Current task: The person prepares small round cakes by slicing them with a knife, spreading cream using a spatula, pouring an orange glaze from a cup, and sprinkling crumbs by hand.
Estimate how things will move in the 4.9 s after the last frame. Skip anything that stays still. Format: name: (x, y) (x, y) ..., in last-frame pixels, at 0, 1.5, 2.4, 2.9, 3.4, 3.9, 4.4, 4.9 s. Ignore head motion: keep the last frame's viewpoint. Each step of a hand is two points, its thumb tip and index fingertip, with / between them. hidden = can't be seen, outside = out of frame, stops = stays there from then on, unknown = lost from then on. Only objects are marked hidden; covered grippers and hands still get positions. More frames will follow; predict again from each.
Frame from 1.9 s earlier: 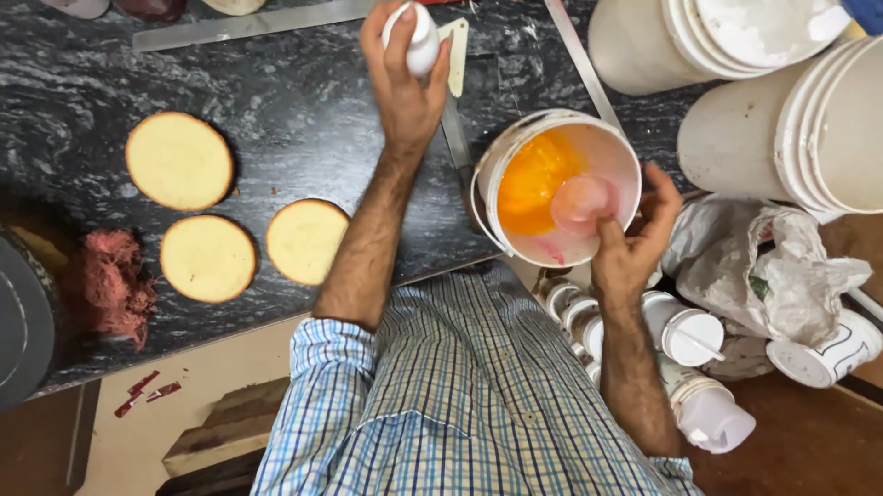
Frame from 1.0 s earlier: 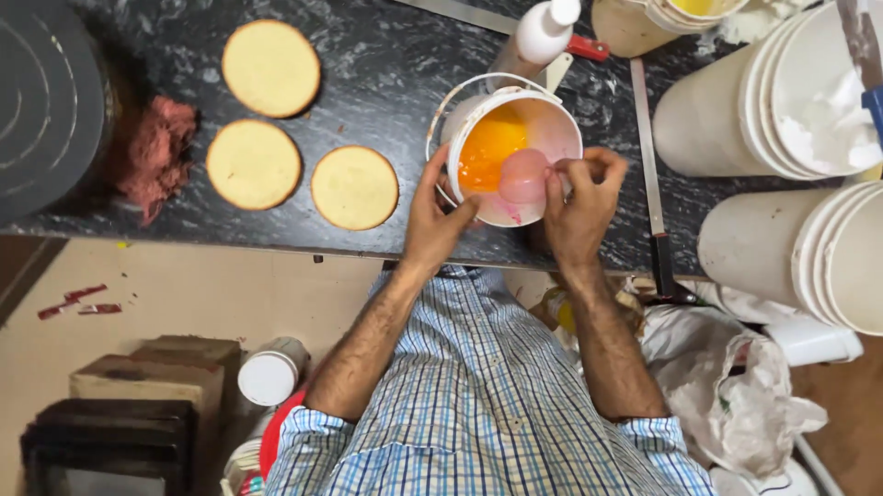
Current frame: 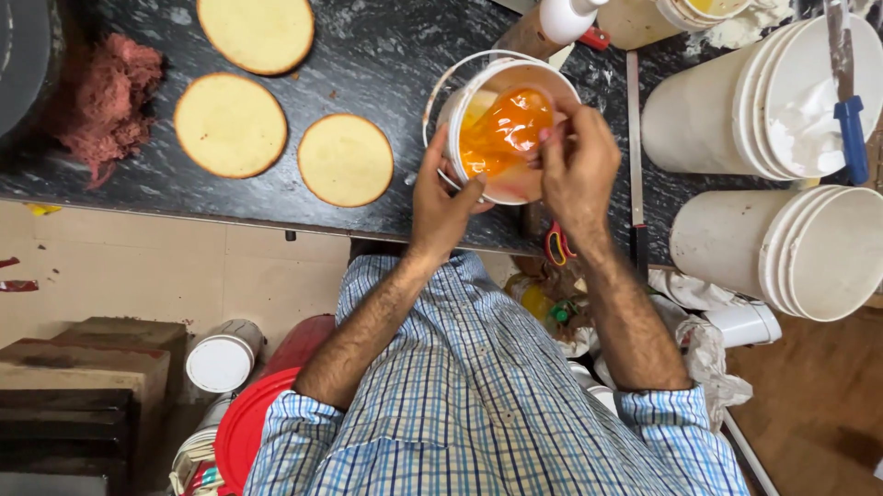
small white glaze bucket with handle: (508, 131) (488, 110) (443, 114) stops
small clear plastic cup: (524, 121) (517, 128) (424, 88) (399, 61) (434, 97) (392, 55) (421, 100) (309, 85)
left hand: (481, 182)/(448, 127) (467, 170)/(429, 119) (399, 171)/(318, 117) (403, 169)/(314, 117) (427, 190)/(349, 139) (408, 166)/(308, 120) (418, 228)/(358, 165) (43, 107)/(66, 90)
right hand: (549, 126)/(552, 104) (540, 128)/(537, 107) (451, 87)/(453, 58) (424, 56)/(427, 30) (462, 94)/(469, 70) (413, 50)/(423, 21) (450, 97)/(454, 72) (340, 82)/(335, 50)

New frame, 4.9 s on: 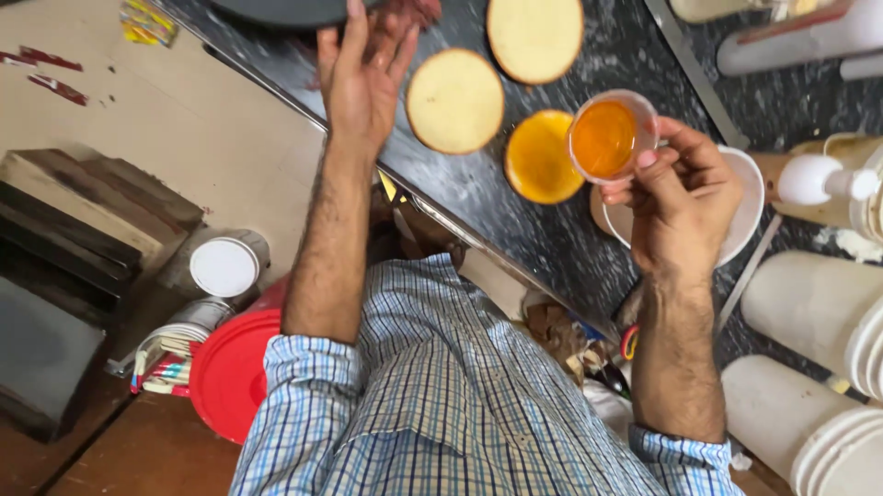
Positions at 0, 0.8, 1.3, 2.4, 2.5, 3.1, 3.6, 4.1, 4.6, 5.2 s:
small white glaze bucket with handle: (683, 204) (683, 204) (683, 204) (683, 204) (683, 204) (683, 204) (683, 204) (683, 204) (683, 204) (709, 212)
small clear plastic cup: (613, 136) (567, 97) (554, 69) (587, 46) (593, 51) (548, 54) (548, 80) (552, 79) (732, 190) (727, 318)
left hand: (354, 12)/(365, 2) (331, 19)/(329, 14) (479, 167)/(415, 69) (496, 164)/(443, 67) (505, 195)/(473, 93) (487, 157)/(402, 81) (492, 185)/(435, 94) (501, 187)/(453, 89) (504, 197)/(467, 102) (646, 220)/(619, 169)
right hand: (648, 153)/(657, 124) (595, 112)/(610, 85) (579, 82)/(596, 62) (614, 52)/(635, 29) (617, 66)/(639, 41) (576, 76)/(596, 52) (573, 94)/(590, 69) (571, 101)/(584, 80) (751, 215)/(768, 203) (741, 339)/(757, 330)

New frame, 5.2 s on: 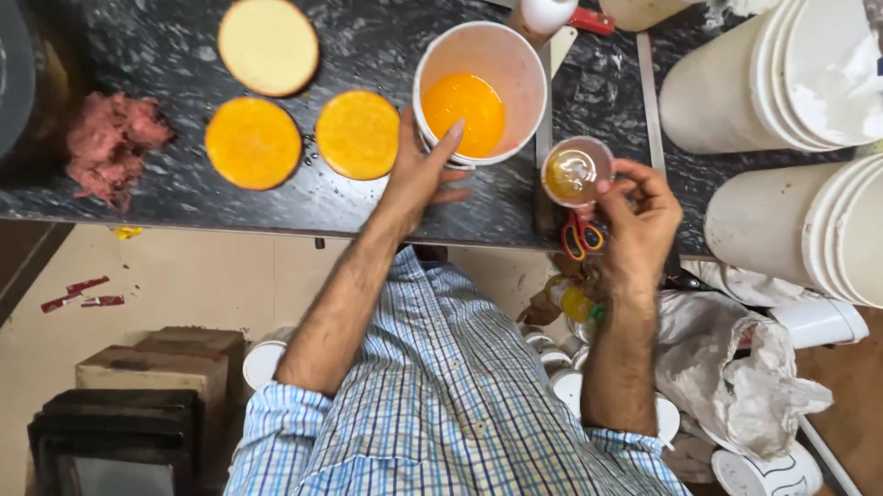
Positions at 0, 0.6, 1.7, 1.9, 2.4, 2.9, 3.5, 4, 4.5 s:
small white glaze bucket with handle: (479, 94) (388, 28) (318, 15) (359, 14) outside stops
small clear plastic cup: (577, 172) (434, 144) (390, 123) (411, 131) (396, 80) outside outside outside outside
left hand: (453, 135)/(416, 107) (362, 122)/(320, 30) (308, 99)/(234, 3) (331, 77)/outside (315, 37)/outside (322, 95)/(231, 12) (328, 92)/(243, 7) (316, 93)/(216, 34) (327, 76)/(254, 8)
right hand: (601, 183)/(612, 165) (460, 150)/(463, 133) (416, 129)/(417, 107) (434, 138)/(437, 117) (418, 86)/(428, 60) outside outside outside outside

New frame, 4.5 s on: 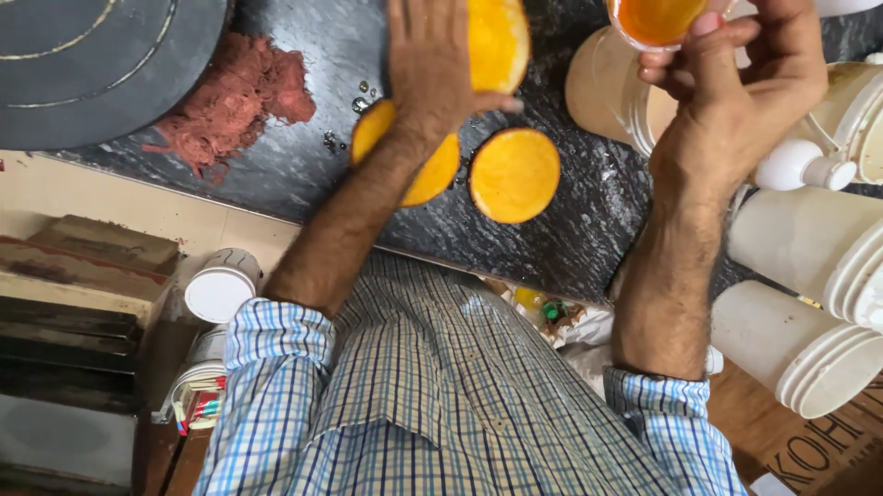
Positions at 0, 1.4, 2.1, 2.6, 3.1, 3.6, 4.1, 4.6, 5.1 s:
small clear plastic cup: (665, 17) (634, 35) (630, 157) (619, 144) (590, 202) (489, 149) (477, 177) (534, 114) (579, 45)
left hand: (513, 112)/outside (502, 144)/(424, 33) (501, 223)/(474, 116) (511, 205)/(475, 102) (482, 248)/(438, 166) (441, 193)/(343, 124) (467, 235)/(393, 156) (470, 211)/(408, 120) (457, 228)/(420, 129)
right hand: (707, 9)/outside (669, 57)/(698, 29) (653, 176)/(674, 160) (637, 168)/(659, 153) (615, 218)/(630, 199) (520, 169)/(538, 152) (502, 190)/(511, 179) (565, 132)/(577, 113) (601, 66)/(613, 59)

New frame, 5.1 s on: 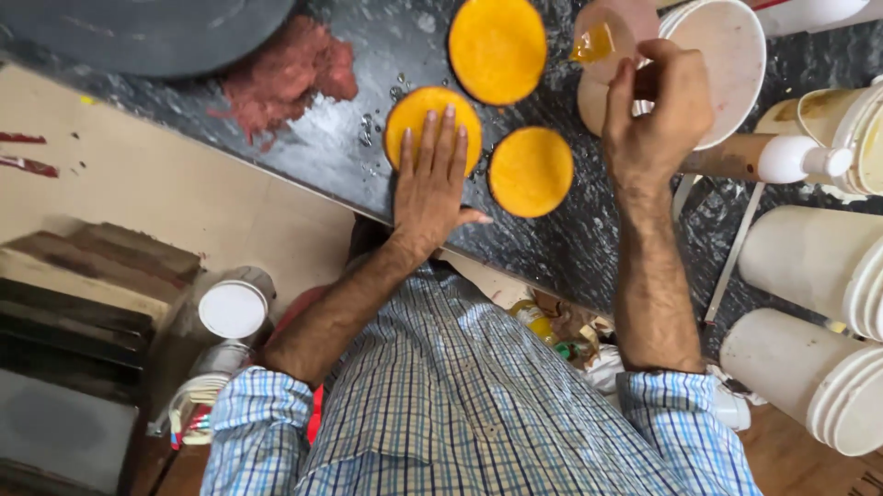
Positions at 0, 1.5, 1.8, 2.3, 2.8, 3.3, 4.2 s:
small white glaze bucket with handle: (697, 72) (697, 72) (697, 89) (718, 143) (731, 178) (690, 171) (564, 220)
small clear plastic cup: (614, 34) (705, 231) (667, 257) (618, 221) (614, 200) hidden hidden
left hand: (484, 228)/(456, 127) (579, 187)/(542, 100) (652, 114)/(633, 50) (615, 181)/(665, 88) (611, 192)/(677, 149) (586, 186)/(649, 166) (470, 197)/(473, 141)
right hand: (633, 55)/(645, 45) (710, 250)/(728, 256) (676, 275)/(688, 277) (634, 236)/(642, 222) (636, 216)/(638, 199) (593, 211)/(608, 188) (535, 208)/(532, 211)

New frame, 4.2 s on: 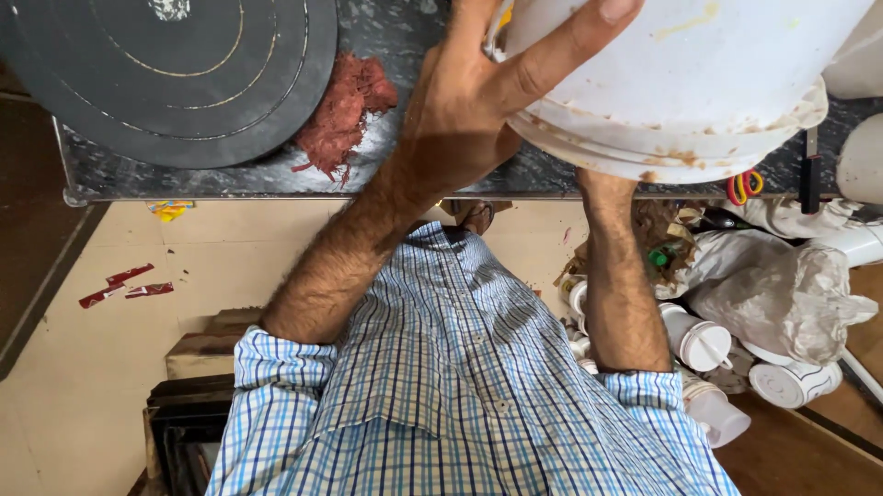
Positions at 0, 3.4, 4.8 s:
small white glaze bucket with handle: (669, 76) (750, 53) (766, 55)
left hand: (561, 111)/(576, 47) (638, 18)/outside (677, 44)/outside
right hand: (591, 117)/(587, 123) (692, 78)/(714, 74) (783, 103)/(808, 108)

